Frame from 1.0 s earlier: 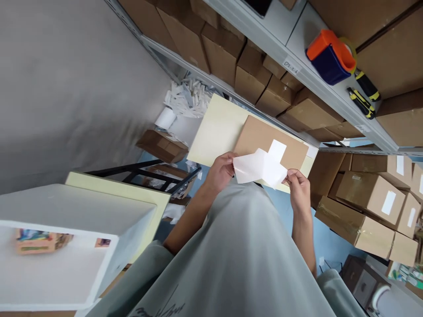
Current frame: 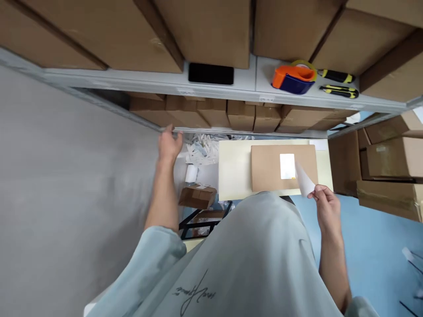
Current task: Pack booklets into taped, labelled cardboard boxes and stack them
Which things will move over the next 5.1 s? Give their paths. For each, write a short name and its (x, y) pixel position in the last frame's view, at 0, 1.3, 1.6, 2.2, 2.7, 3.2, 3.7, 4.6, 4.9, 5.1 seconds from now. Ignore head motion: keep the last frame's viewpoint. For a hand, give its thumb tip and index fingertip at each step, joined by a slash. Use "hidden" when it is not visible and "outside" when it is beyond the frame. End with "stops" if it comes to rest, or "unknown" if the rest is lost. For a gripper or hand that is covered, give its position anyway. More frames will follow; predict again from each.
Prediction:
white adhesive label: (305, 180) (309, 171) (315, 172) (307, 168) (298, 173) (283, 191) (296, 169) (285, 164) stops
left hand: (186, 133)/(181, 127) (318, 172)/(308, 175) (325, 173)/(316, 175) (318, 178)/(302, 162) (308, 184)/(303, 173) (296, 178)/(292, 168) (293, 174)/(291, 176) (281, 167)/(281, 172) stops
right hand: (315, 186)/(313, 190) (328, 171)/(325, 173) (330, 173)/(328, 176) (323, 181)/(319, 181) (315, 177)/(313, 179) (301, 197)/(298, 202) (310, 172)/(309, 176) (295, 164)/(295, 168) stops

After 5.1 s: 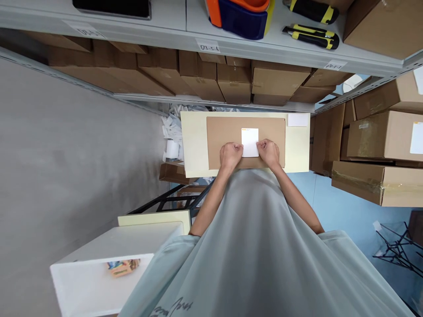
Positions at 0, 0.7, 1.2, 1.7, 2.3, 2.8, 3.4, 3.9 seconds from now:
white adhesive label: (250, 143) (250, 142) (250, 143) (250, 142) (250, 142) (250, 142) (253, 125) hidden
taped brown cardboard box: (246, 143) (246, 143) (246, 143) (246, 143) (246, 143) (246, 143) (248, 147) (278, 177)
left hand: (241, 146)/(242, 152) (242, 148)/(241, 146) (245, 152)/(244, 137) (251, 143)/(245, 127) (249, 147)/(247, 133) (214, 157)/(197, 144) (212, 164)/(207, 145) (240, 194)/(223, 172)
right hand: (258, 144)/(257, 148) (259, 147)/(259, 146) (257, 150)/(255, 138) (253, 142)/(253, 131) (252, 145)/(251, 132) (280, 159)/(294, 149) (289, 166)/(296, 150) (336, 189)/(333, 165)

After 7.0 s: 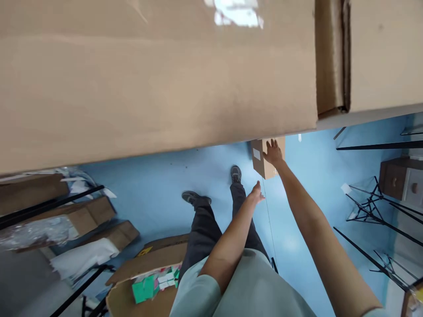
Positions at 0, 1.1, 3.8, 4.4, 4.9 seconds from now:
taped brown cardboard box: (268, 157) (256, 159) stops
left hand: (258, 179)/(260, 183) outside outside unknown
right hand: (263, 153)/(266, 143) outside outside unknown

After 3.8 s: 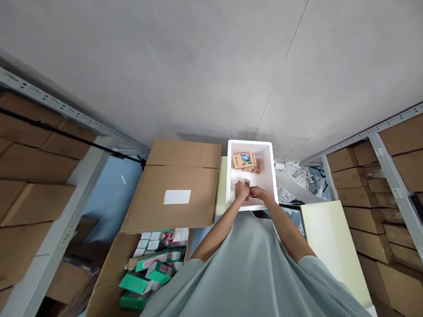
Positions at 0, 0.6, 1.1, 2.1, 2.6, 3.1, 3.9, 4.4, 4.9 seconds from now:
pink booklet with rainbow frame: (246, 189) (287, 180) (369, 262) (391, 253) (394, 261) outside outside outside outside
left hand: (247, 186)/(243, 183) (288, 179)/(283, 170) (380, 263)/(383, 261) (397, 247)/(387, 241) (406, 257)/(392, 250) outside/(414, 270) outside outside outside
right hand: (244, 186)/(245, 186) (289, 187)/(284, 181) (366, 263)/(355, 249) (397, 274)/(385, 265) (398, 275)/(387, 269) outside/(419, 295) outside outside outside

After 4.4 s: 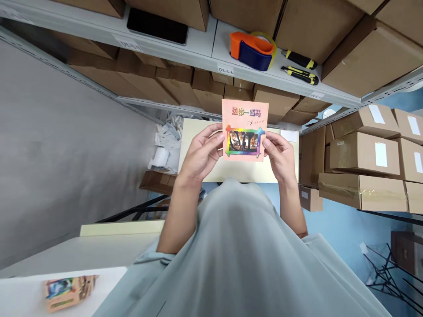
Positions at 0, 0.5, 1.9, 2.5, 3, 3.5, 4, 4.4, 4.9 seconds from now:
pink booklet with rainbow frame: (245, 130) (238, 134) (228, 138) (230, 137) (229, 136) (229, 139) (228, 132) stops
left hand: (226, 135)/(226, 128) (221, 137)/(223, 133) (221, 144)/(225, 143) (230, 148)/(232, 142) (206, 138)/(207, 140) (222, 141)/(222, 142) (199, 134)/(201, 139) (202, 134)/(203, 138) (229, 143)/(235, 144)
right hand: (265, 140)/(259, 134) (256, 141)/(253, 135) (242, 149)/(247, 136) (227, 155)/(227, 143) (251, 141)/(249, 139) (235, 145)/(235, 144) (252, 143)/(250, 141) (251, 143)/(249, 141) (229, 152)/(232, 141)

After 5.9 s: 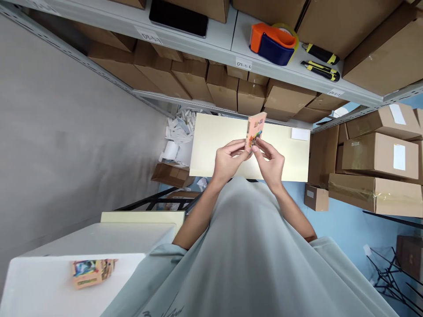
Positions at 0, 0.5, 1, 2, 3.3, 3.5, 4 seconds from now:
pink booklet with rainbow frame: (254, 133) (256, 143) (252, 150) (240, 148) (202, 128) stops
left hand: (254, 149)/(253, 143) (241, 145)/(240, 140) (236, 147)/(238, 147) (226, 144)/(229, 145) (193, 141)/(194, 139) (188, 147)/(188, 145) (187, 156)/(188, 158)
right hand: (253, 147)/(256, 138) (262, 145)/(259, 143) (263, 150)/(257, 147) (248, 147)/(251, 146) (205, 132)/(211, 135) (236, 144)/(242, 146) (260, 164)/(260, 165)

